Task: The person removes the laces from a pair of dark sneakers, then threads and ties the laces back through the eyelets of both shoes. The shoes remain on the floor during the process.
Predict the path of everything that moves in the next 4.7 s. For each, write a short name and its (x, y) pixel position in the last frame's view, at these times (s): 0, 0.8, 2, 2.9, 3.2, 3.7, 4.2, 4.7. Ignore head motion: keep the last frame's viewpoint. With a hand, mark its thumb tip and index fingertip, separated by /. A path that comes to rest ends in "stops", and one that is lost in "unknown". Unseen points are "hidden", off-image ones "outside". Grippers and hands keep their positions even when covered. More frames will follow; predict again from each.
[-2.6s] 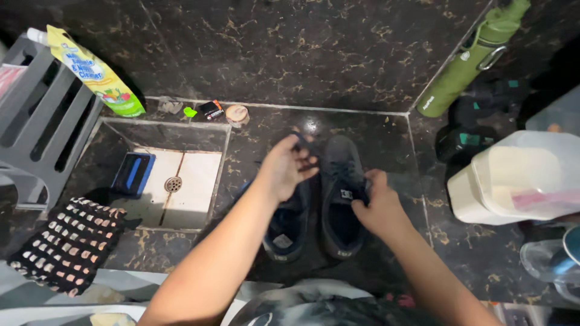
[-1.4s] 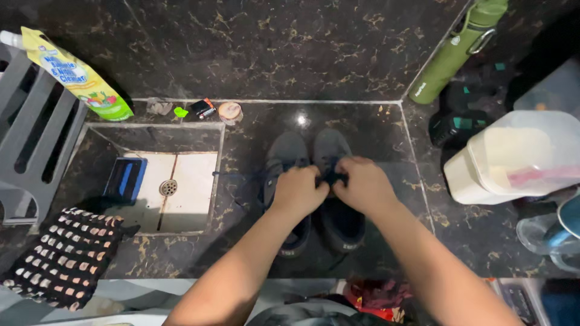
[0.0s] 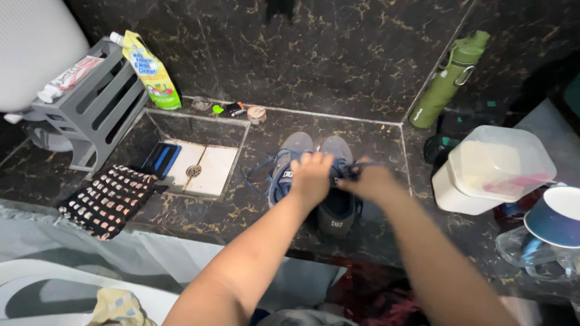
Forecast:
navy blue shoelace: (349, 168) (334, 159) (341, 172) (346, 164) (344, 161) (348, 157) (343, 162) (348, 136)
left hand: (326, 178)/(330, 159) (309, 129)/(310, 139) (324, 178)/(316, 176) (324, 175)/(313, 166) (325, 176)/(317, 174) (324, 179)/(312, 177) (325, 180)/(311, 178) (322, 178)/(309, 181)
right hand: (338, 186)/(356, 169) (356, 178)/(365, 174) (346, 184)/(353, 166) (367, 145)/(361, 146) (355, 144)/(353, 147) (378, 106)/(370, 117) (347, 140)/(340, 147) (376, 89)/(367, 96)

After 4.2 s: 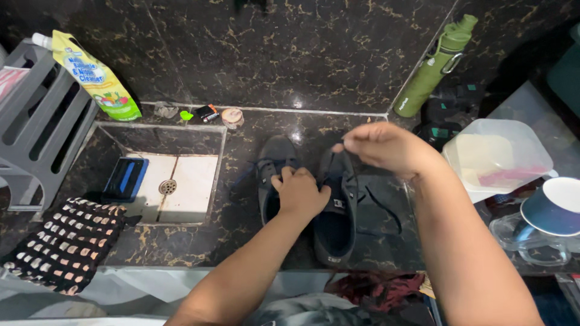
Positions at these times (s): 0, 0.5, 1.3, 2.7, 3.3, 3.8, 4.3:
navy blue shoelace: (348, 172) (359, 151) (325, 174) (335, 185) (333, 172) (331, 169) (345, 163)
left hand: (325, 189)/(308, 187) (322, 187)/(306, 189) (330, 170)/(331, 167) (339, 204)/(326, 182) (322, 189)/(314, 178) (322, 194)/(321, 173) (327, 191)/(329, 178)
right hand: (351, 147)/(342, 155) (391, 96)/(379, 103) (359, 189)/(367, 174) (338, 184)/(336, 179) (335, 165)/(333, 163) (334, 156)/(329, 159) (356, 154)/(351, 157)

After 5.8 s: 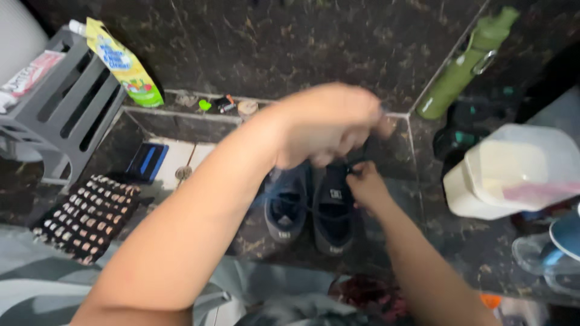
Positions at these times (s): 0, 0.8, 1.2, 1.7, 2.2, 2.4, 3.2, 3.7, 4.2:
dark gray sneaker: (333, 199) (332, 199) (331, 198) (330, 196) (325, 200) (330, 198) (319, 189) (317, 192) (322, 194)
navy blue shoelace: (353, 158) (337, 170) (337, 166) (244, 70) (334, 122) (356, 149) (371, 124) (361, 111) (384, 157)
left hand: (377, 114)/(386, 134) (332, 170)/(331, 164) (333, 155)/(331, 162) outside/(108, 4) (328, 92)/(334, 98) (343, 124)/(343, 135) (330, 112)/(332, 120) (379, 62)/(380, 71) (320, 136)/(317, 148)
right hand: (349, 175)/(357, 165) (341, 176)/(350, 174) (350, 175)/(358, 176) (356, 179)/(364, 180) (305, 171)/(320, 135) (344, 145)/(337, 150) (476, 21)/(450, 72) (338, 120)/(335, 120) (410, 107)/(404, 123)

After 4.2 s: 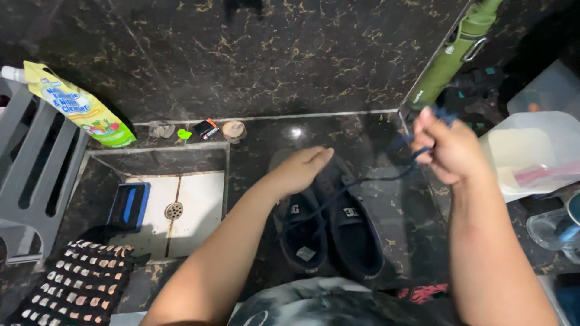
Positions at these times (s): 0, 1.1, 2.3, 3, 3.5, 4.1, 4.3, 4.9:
dark gray sneaker: (350, 216) (351, 218) (375, 211) (364, 214) (361, 212) (348, 211) stops
navy blue shoelace: (406, 165) (389, 173) (404, 172) (410, 199) (403, 205) (399, 215) (400, 215) (352, 176)
left hand: (333, 153)/(330, 164) (344, 163)/(341, 169) (364, 153)/(366, 157) (393, 172)/(395, 165) (379, 173)/(375, 171) (350, 183)/(340, 170) (349, 184)/(343, 168) (344, 179)/(346, 167)
right hand: (426, 110)/(421, 127) (380, 182)/(382, 175) (423, 142)/(421, 134) (406, 155)/(395, 146) (378, 171)/(372, 180) (367, 170)/(364, 168) (362, 173)/(360, 170) (358, 177)/(360, 173)

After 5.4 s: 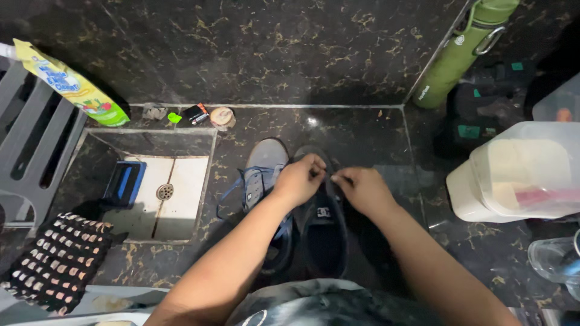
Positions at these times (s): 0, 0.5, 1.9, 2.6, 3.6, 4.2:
dark gray sneaker: (323, 214) (315, 217) (315, 220) (320, 232) (271, 253) (271, 253)
navy blue shoelace: (328, 176) (352, 211) (360, 184) (306, 170) (292, 171) (337, 173)
left hand: (321, 176)/(319, 167) (299, 129)/(295, 114) (294, 180)/(297, 171) (230, 98)/(210, 78) (138, 4)/outside (301, 176)/(295, 172)
right hand: (336, 180)/(336, 175) (337, 162)/(331, 144) (305, 176)/(307, 175) (335, 178)/(331, 162) (345, 189)/(351, 187) (365, 177)/(374, 169)

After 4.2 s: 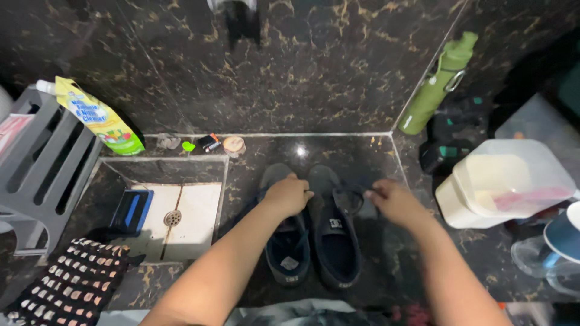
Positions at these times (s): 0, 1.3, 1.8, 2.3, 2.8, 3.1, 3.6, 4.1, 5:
navy blue shoelace: (343, 192) (376, 63) (377, 42) (363, 59) (368, 72) (378, 59) (380, 52) (385, 57) (386, 59)
left hand: (311, 195)/(305, 193) outside unknown
right hand: (368, 194)/(374, 187) outside outside unknown

